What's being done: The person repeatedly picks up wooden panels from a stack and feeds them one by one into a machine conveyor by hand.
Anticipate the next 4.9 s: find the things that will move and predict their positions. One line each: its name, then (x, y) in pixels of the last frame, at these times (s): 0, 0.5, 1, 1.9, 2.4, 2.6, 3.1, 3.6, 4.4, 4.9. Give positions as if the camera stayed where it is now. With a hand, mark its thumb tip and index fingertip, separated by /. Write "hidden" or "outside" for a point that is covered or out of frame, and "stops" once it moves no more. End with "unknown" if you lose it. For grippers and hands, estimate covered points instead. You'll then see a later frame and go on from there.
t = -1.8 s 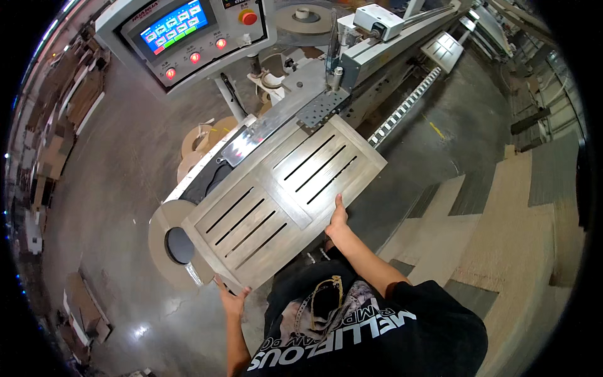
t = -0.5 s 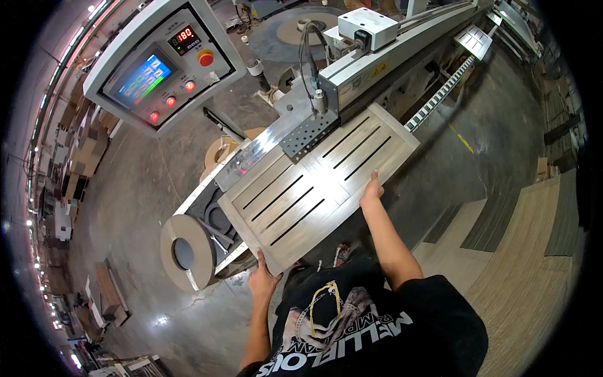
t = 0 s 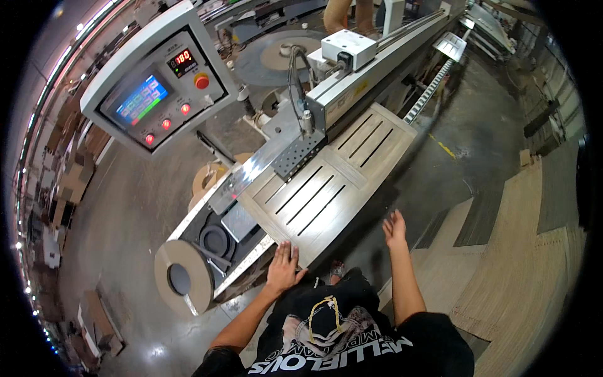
slotted wooden panel: (334, 175) (359, 150) (435, 99) stops
slotted wooden panel: hidden hidden hidden hidden hidden hidden outside (293, 296) (282, 233) (288, 221)
left hand: (308, 270)/(298, 246) (338, 239)/(333, 212) (329, 236)/(329, 221) outside/(362, 364) outside outside (240, 282)/(262, 264) (221, 269)/(219, 266) (236, 305)/(220, 299) (249, 321)/(219, 305)
right hand: (398, 211)/(393, 214) (382, 288)/(378, 287) outside unknown

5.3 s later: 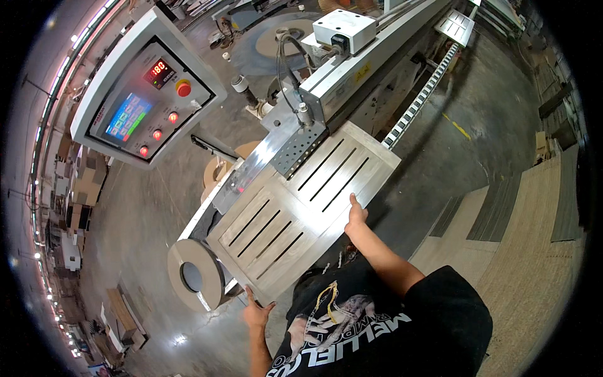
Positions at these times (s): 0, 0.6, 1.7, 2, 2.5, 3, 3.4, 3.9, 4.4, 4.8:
slotted wooden panel: (301, 209) (330, 176) (385, 135) (466, 13) stops
slotted wooden panel: hidden hidden hidden hidden outside outside (441, 350) (346, 296) (278, 253) (269, 244)
left hand: (274, 307)/(243, 288) (307, 273)/(297, 250) (343, 219)/(347, 199) (336, 273)/(339, 255) outside/(381, 369) outside (335, 365)/(353, 346) (230, 260)/(235, 248) (218, 278)/(216, 279) (223, 293)/(219, 292)
right hand: (351, 195)/(359, 209) (391, 171)/(392, 174) unknown

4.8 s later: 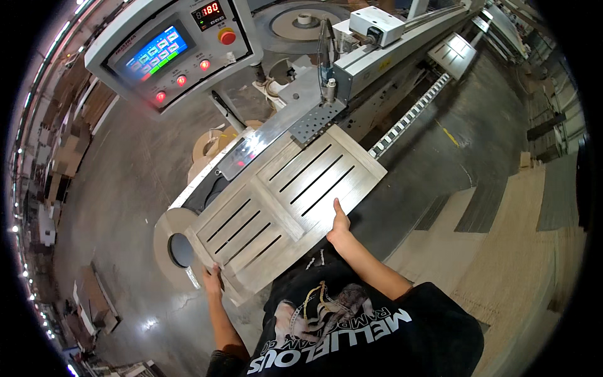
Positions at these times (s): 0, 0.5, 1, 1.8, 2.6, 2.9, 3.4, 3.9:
slotted wooden panel: (283, 210) (297, 197) (319, 178) (361, 144) (467, 49) stops
slotted wooden panel: (517, 344) (517, 344) (517, 344) (517, 344) (517, 344) (517, 344) (503, 353) (479, 352)
left hand: (216, 265)/(210, 264) (256, 299)/(222, 276) (281, 278)/(246, 254) (333, 234)/(329, 211) (358, 207)/(363, 192) (329, 250)/(333, 235) (334, 301)/(339, 289) outside
right hand: (335, 200)/(330, 211) (342, 193)/(342, 213) (367, 168)/(369, 186) (424, 189)/(426, 190) outside outside outside outside

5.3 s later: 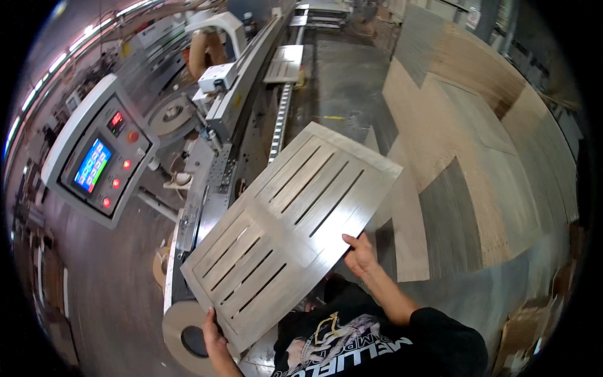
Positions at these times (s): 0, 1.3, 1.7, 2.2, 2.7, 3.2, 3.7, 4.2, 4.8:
slotted wooden panel: (287, 231) (241, 196) (253, 168) (267, 132) (268, 103) (278, 98) (317, 91) stops
slotted wooden panel: (490, 151) (490, 151) (490, 151) (490, 151) (490, 151) (490, 151) (490, 151) (496, 156) (487, 174)
left hand: (212, 307)/(219, 305) (278, 337)/(247, 324) (277, 311)/(245, 303) (281, 285)/(253, 265) (286, 237)/(270, 217) (287, 201)/(277, 187) (317, 237)/(310, 226) (408, 272)/(400, 254) (492, 246)/(481, 267)
right hand: (346, 235)/(350, 223) (277, 207)/(293, 216) (276, 193)/(290, 200) (286, 163)/(295, 171) (368, 211)/(366, 215) (458, 224)/(464, 217) (535, 240)/(529, 231) (529, 236)/(523, 238) (455, 319)/(450, 317)

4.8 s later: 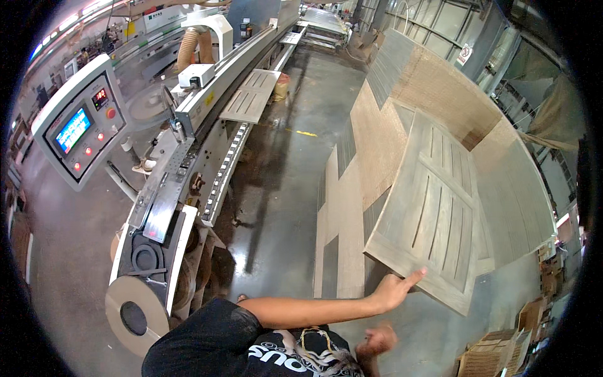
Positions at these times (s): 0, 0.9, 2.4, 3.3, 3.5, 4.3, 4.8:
slotted wooden panel: (433, 203) (265, 213) (185, 217) (212, 161) (219, 148) (239, 110) (251, 117)
left hand: (419, 271)/(408, 290) (144, 227)/(152, 223) (211, 346)/(185, 332) (219, 300)/(197, 287) (224, 287)/(197, 266) (238, 222)/(232, 205) (239, 191)/(236, 180)
right hand: (372, 337)/(369, 335) (357, 227)/(349, 218) (216, 222)/(228, 234) (231, 175)/(241, 189) (236, 165)/(245, 179) (320, 209)/(318, 212) (453, 229)/(458, 225)

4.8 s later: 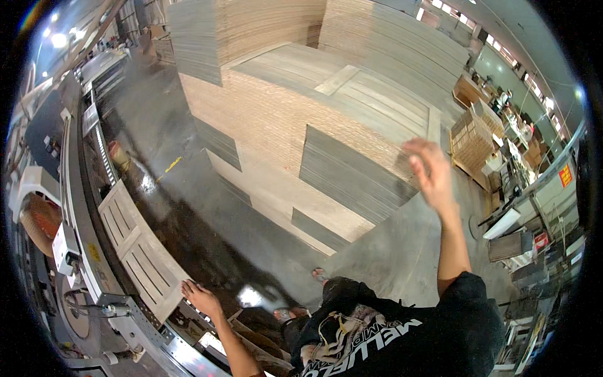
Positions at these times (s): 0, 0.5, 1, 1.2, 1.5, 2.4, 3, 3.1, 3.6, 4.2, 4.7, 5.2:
slotted wooden panel: (139, 247) (158, 218) stops
slotted wooden panel: (339, 83) (339, 91) (329, 121) (322, 123) (304, 153) (248, 320) (247, 349) (244, 348) (237, 351) (208, 331) (187, 315) (158, 283)
left hand: (198, 285)/(186, 280) (289, 287)/(274, 284) (415, 231)/(393, 205) (417, 197)/(404, 196) (371, 243)/(361, 236) outside outside outside (342, 364)/outside (307, 351)/(286, 376) (282, 335)/(261, 352) (243, 313)/(223, 318)
right hand: (412, 161)/(409, 150) (447, 139)/(429, 144) (461, 225)/(449, 229) (448, 248)/(438, 253) (388, 229)/(381, 236) (277, 269)/(262, 287) (235, 315)/(245, 315) (233, 314)/(244, 314) (228, 319)/(248, 312) (196, 295)/(215, 292) (175, 267)/(189, 265) (250, 238)/(253, 244)

